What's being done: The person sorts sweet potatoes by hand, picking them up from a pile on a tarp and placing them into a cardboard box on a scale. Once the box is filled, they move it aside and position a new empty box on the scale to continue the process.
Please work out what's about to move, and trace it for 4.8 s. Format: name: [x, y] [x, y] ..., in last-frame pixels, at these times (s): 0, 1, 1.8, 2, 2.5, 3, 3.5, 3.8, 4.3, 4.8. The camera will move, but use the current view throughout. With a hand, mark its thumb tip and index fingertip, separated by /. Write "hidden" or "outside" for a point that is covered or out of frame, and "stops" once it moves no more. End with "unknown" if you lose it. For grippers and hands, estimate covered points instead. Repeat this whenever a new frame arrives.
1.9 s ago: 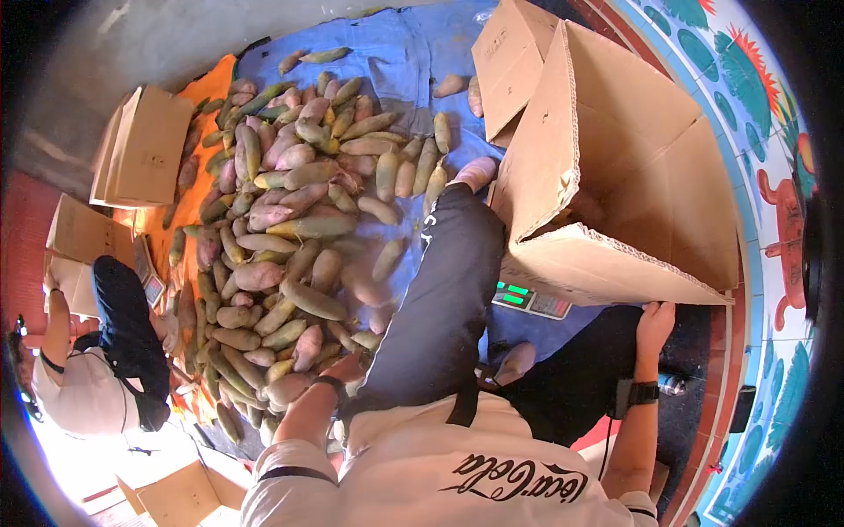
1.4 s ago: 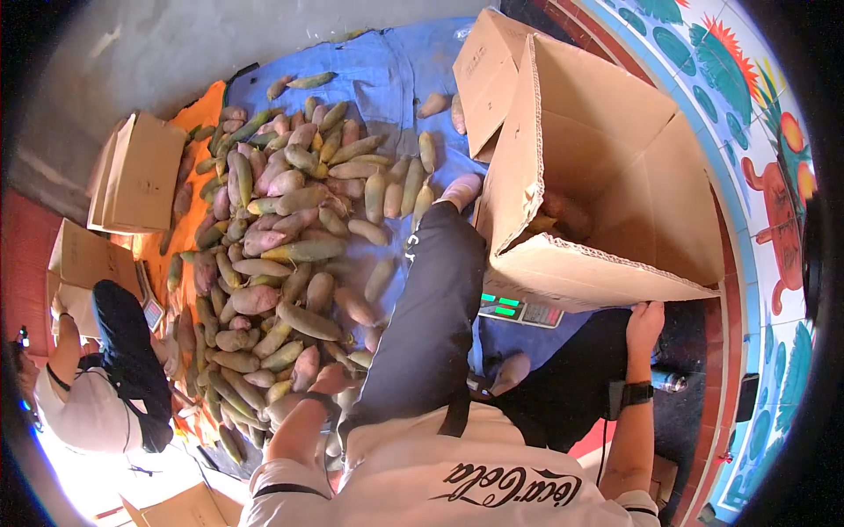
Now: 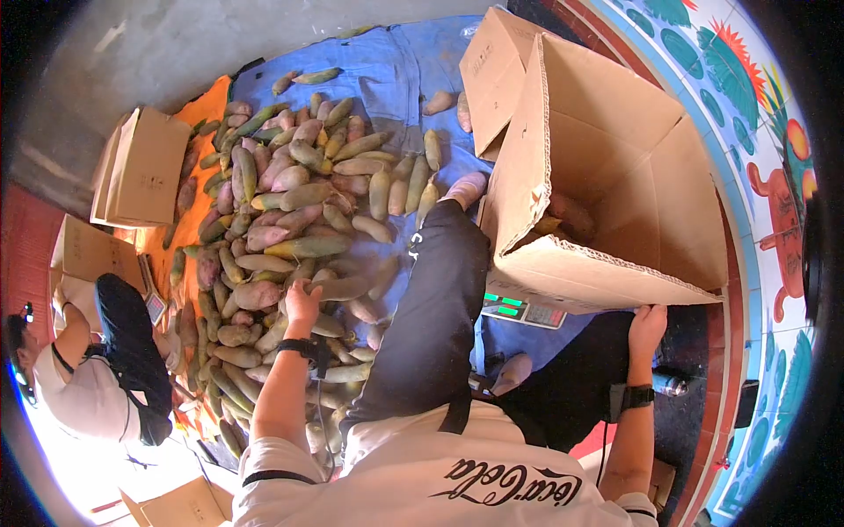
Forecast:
long greenish-brown sweet potato: [338, 287] [349, 296] [375, 142] [527, 137] hidden hidden hidden hidden hidden hidden
left hand: [321, 291]/[307, 282] [351, 312]/[326, 296] [355, 218]/[315, 177] [479, 245]/[471, 152] [580, 238]/[593, 219] [651, 446]/[711, 435] unknown

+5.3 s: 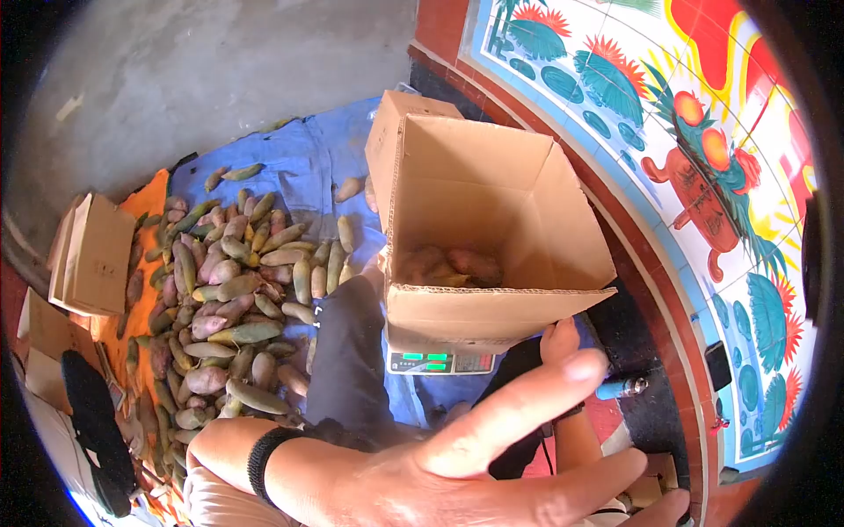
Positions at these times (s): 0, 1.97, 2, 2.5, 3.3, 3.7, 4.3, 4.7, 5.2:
long greenish-brown sweet potato: hidden hidden hidden hidden hidden [269, 400] [270, 405] [278, 407] [276, 369]

